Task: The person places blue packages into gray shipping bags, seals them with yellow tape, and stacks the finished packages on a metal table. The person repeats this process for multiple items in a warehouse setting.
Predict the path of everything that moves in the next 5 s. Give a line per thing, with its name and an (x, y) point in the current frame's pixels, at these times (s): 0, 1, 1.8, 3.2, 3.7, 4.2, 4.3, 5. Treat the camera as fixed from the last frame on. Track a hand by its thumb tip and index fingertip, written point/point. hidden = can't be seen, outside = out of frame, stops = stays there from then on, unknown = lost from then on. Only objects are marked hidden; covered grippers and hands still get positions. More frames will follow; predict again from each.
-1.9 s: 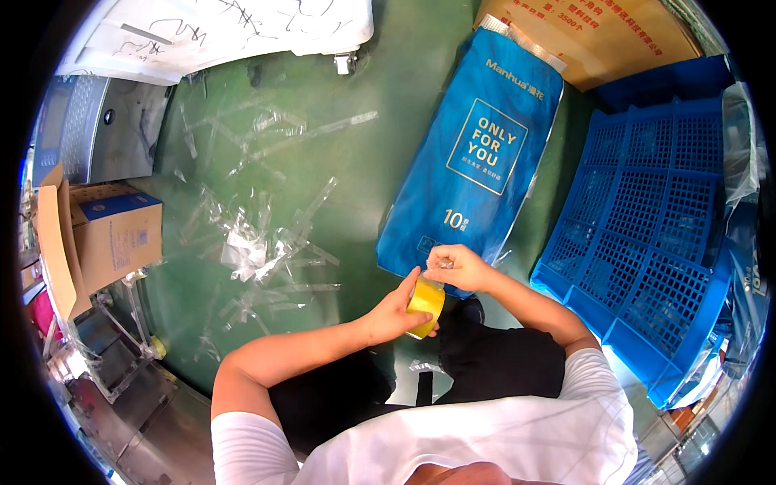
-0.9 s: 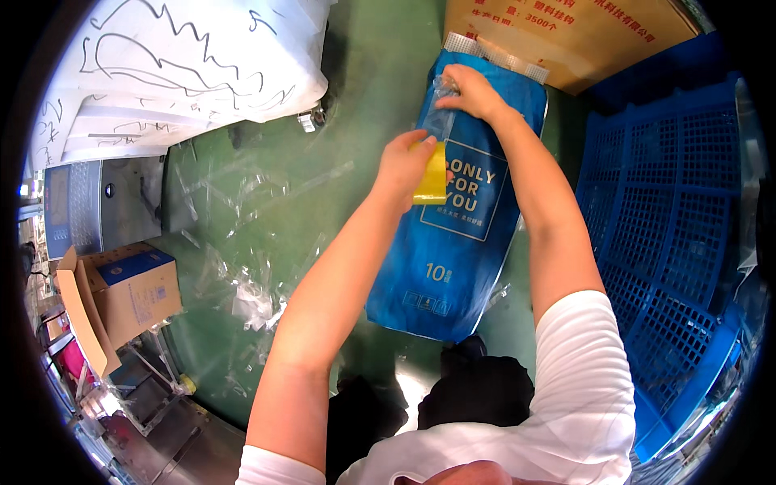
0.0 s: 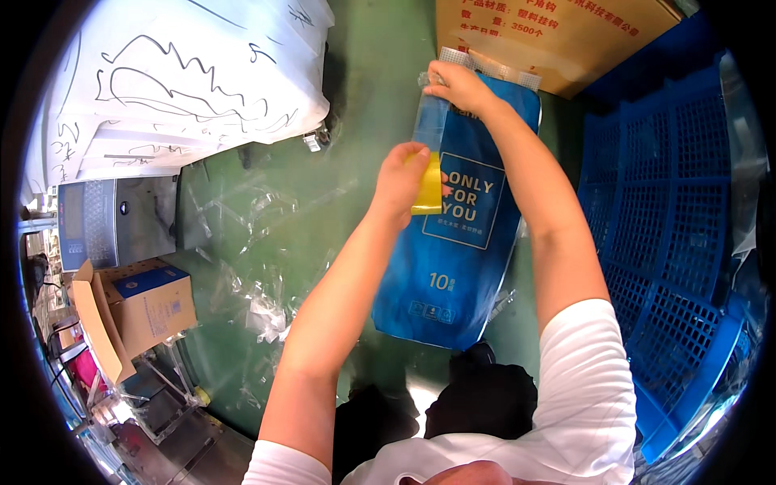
yellow tape roll: (426, 183) (417, 189) (387, 325) (416, 190) (308, 320) (345, 418) (344, 425) (343, 335)
blue Manhua tissue package: (458, 209) (458, 209) (458, 209) (458, 209) (458, 209) (458, 209) (458, 209) (481, 194)
left hand: (428, 149)/(429, 150) (420, 210)/(417, 193) (386, 334)/(373, 290) (412, 184)/(388, 160) (306, 330)/(296, 281) (346, 421)/(350, 412) (349, 420)/(350, 422) (381, 349)/(369, 350)
right hand: (427, 89)/(438, 82) (405, 236)/(397, 228) (423, 215)/(432, 208) (435, 104)/(435, 99) (319, 204)/(319, 196) (382, 316)/(375, 304) (411, 323)/(410, 314) (478, 335)/(481, 328)

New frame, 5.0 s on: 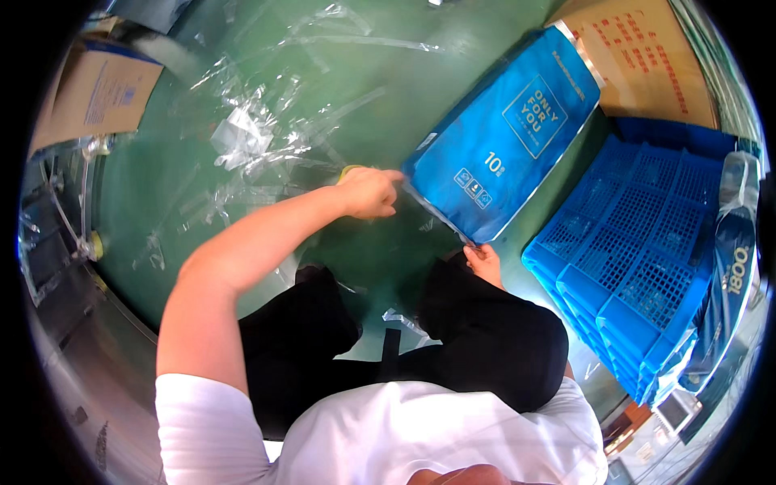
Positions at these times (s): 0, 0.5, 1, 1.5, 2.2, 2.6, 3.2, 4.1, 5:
yellow tape roll: (353, 179) (388, 200) hidden hidden hidden hidden outside hidden hidden
blue Manhua tissue package: (509, 136) (514, 134) (617, 156) (632, 153) (638, 119) (636, 96) hidden hidden hidden
left hand: (391, 213)/(376, 209) (419, 192)/(405, 190) (682, 115)/(616, 101) (575, 98)/(524, 98) (587, 35)/(545, 36) (436, 45)/(394, 146) outside unknown
right hand: (466, 250)/(467, 245) (480, 249)/(480, 249) (697, 249)/(685, 251) (716, 232)/(704, 231) (725, 176)/(713, 186) (707, 150)/(697, 164) unknown

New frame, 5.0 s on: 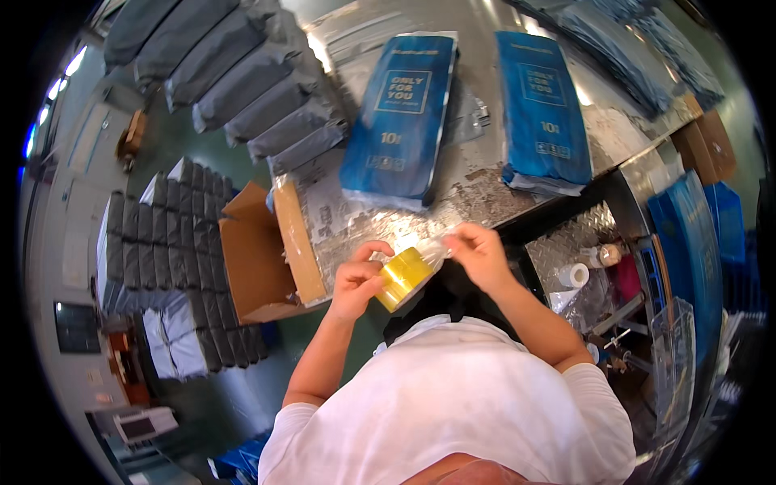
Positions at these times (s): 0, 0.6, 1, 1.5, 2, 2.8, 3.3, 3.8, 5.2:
yellow tape roll: (404, 278) (431, 232) (474, 239) (534, 254) (565, 254) (563, 234) stops
blue Manhua tissue package: (400, 115) (400, 115) (400, 115) (400, 115) (400, 115) (400, 115) (429, 123) (408, 123) (425, 145)
left hand: (386, 281)/(385, 286) (422, 244)/(434, 198) (462, 242)/(485, 201) (526, 248)/(524, 226) (492, 253)/(496, 251) (348, 154)/(345, 149) (400, 183)/(395, 176) (356, 182)/(379, 174) (376, 209)/(380, 204)
right hand: (446, 244)/(445, 246) (446, 224)/(456, 192) (470, 257)/(512, 225) (547, 264)/(535, 247) (563, 252)/(568, 252) (485, 224)/(485, 225) (487, 162)/(468, 170) (417, 190)/(403, 151) (480, 179)/(482, 175)

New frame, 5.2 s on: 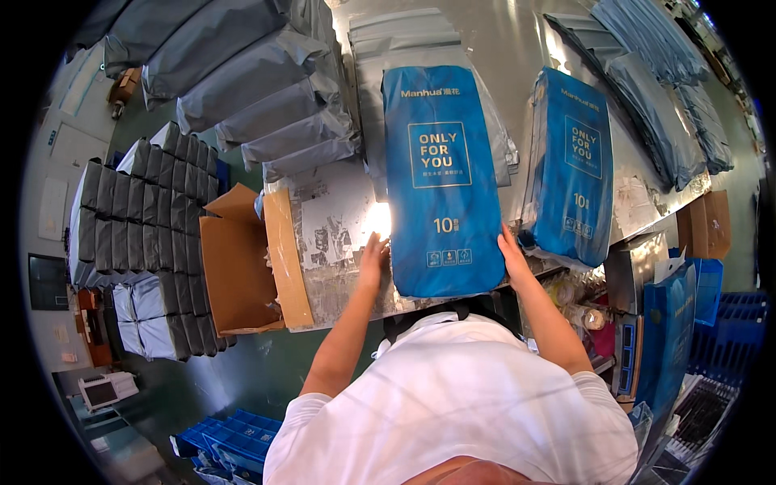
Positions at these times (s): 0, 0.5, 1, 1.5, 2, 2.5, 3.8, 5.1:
blue Manhua tissue package: (443, 179) (441, 161) (444, 142) (420, 142) (461, 162) (454, 166) (462, 259) (454, 254)
gray shipping bag: (406, 55) (406, 55) (406, 55) (406, 55) (406, 55) (406, 55) (425, 98) (433, 113)
left hand: (378, 243)/(381, 233) (350, 212)/(378, 207) (346, 161)/(378, 153) (367, 118)/(381, 103) (393, 191)/(387, 179) (414, 218)/(408, 203) (385, 178)/(390, 171) (395, 216)/(393, 204)
right hand: (497, 237)/(497, 227) (537, 215)/(521, 176) (543, 149)/(525, 122) (509, 202)/(482, 184) (515, 245)/(510, 240) (536, 227)/(534, 231) (494, 157)/(490, 145) (496, 189)/(496, 187)

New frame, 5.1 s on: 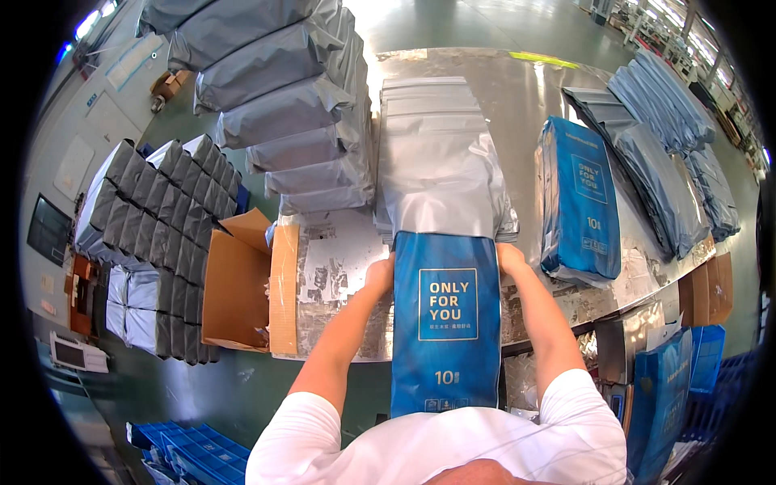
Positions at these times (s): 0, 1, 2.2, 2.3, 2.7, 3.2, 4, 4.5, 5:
gray shipping bag: (441, 176) (443, 189) (443, 199) (439, 209) (444, 219) (448, 221) (447, 210) (440, 218) (442, 206)
left hand: (394, 269)/(393, 258) (406, 322)/(405, 322) (404, 321)/(398, 331) (401, 331)/(401, 335) (395, 333)/(400, 336) (367, 316)/(374, 298) (386, 306)/(398, 298) (378, 289)/(377, 303) (403, 269)/(381, 248)
right hand: (493, 255)/(494, 254) (506, 297)/(509, 299) (479, 296)/(482, 289) (482, 319)/(486, 317) (421, 319)/(421, 320) (538, 343)/(542, 341) (511, 294)/(506, 290) (500, 284)/(501, 298) (494, 256)/(512, 244)

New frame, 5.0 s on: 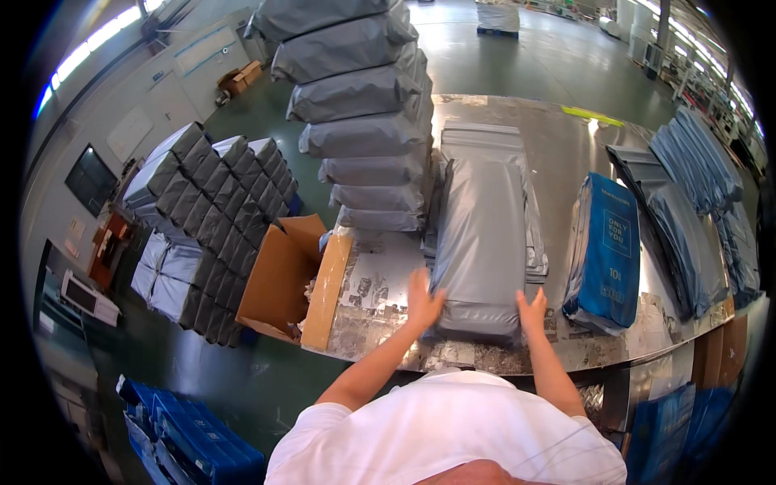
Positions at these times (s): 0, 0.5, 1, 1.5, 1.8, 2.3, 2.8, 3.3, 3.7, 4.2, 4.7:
blue Manhua tissue package: (605, 251) (605, 251) (605, 251) (605, 251) (605, 251) (605, 251) (605, 251) (610, 259) (609, 256) (575, 323) (582, 290)
gray shipping bag: (481, 242) (479, 249) (506, 180) outside outside outside stops
left hand: (439, 292)/(423, 271) (445, 282)/(457, 284) (468, 264)/(451, 187) outside outside (404, 131)/(404, 62) (383, 316)/(383, 316) (354, 383)/(357, 379) (436, 338)/(442, 328) (514, 321)/(516, 318) (560, 243)/(561, 247)
right hand: (521, 295)/(538, 287) (525, 285)/(507, 288) (552, 269)/(527, 253) outside outside (472, 58)/(431, 65) (488, 338)/(490, 335) (613, 344)/(623, 344) (591, 336)/(593, 341) (577, 393)/(576, 386) (634, 302)/(619, 295)

